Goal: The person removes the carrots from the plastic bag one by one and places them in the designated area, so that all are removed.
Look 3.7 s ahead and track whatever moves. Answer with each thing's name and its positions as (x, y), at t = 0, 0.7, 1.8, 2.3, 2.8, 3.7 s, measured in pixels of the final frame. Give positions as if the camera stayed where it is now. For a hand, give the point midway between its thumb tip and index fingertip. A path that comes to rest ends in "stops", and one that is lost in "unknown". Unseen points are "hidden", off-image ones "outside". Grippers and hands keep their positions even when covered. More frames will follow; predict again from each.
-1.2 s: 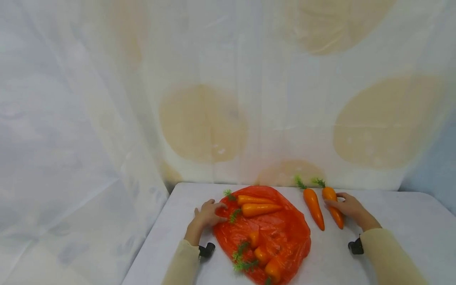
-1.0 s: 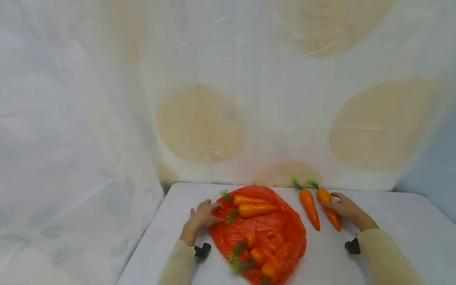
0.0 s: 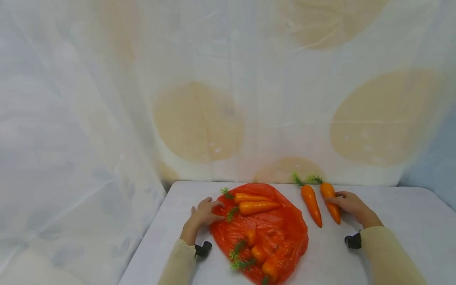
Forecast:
right hand: (332, 198) (332, 196) (331, 196) (332, 196) (335, 194) (313, 177)

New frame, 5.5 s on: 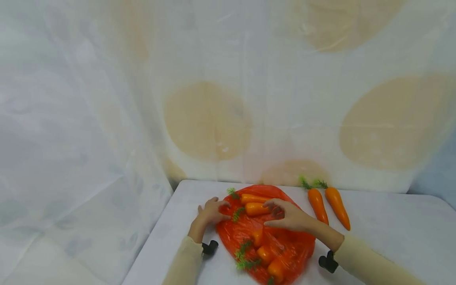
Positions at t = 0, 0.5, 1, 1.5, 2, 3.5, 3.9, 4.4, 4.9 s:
orange toy carrot: (260, 237) (260, 237) (263, 237) (265, 235) (265, 233) (264, 221) (265, 214) (267, 210) (276, 206)
right hand: (265, 215) (265, 218) (267, 227) (268, 231) (271, 230) (270, 221) (269, 218) (271, 213) (278, 209)

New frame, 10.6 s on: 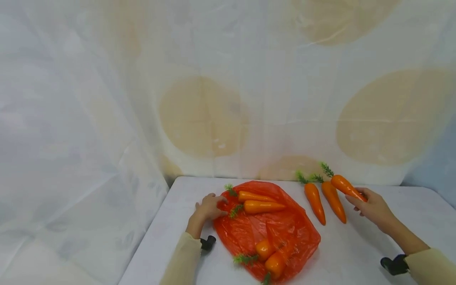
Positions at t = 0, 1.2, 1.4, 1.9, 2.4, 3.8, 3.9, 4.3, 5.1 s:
orange toy carrot: (346, 188) (355, 194) (354, 195) (357, 205) stops
right hand: (350, 193) (361, 198) (361, 200) (362, 209) (360, 212) (361, 204) (363, 200) (356, 191) (326, 186)

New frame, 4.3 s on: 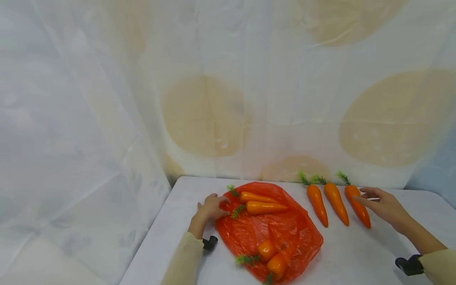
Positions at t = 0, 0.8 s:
right hand: (359, 193) (329, 188)

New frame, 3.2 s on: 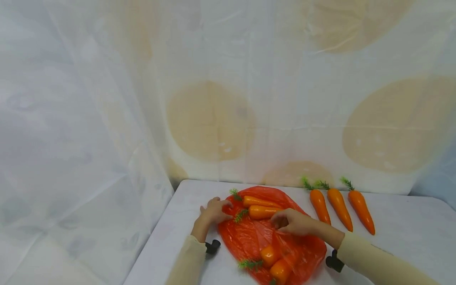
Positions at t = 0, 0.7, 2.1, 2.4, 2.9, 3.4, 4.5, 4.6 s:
orange toy carrot: (271, 254) (271, 254) (272, 246) (268, 243) (266, 243) (269, 231) (276, 207) (277, 205)
orange toy carrot: (282, 268) (282, 268) (279, 260) (276, 256) (272, 258) stops
right hand: (274, 227) (276, 239) (276, 250) (274, 249) (272, 242) (275, 232) (281, 214) (282, 213)

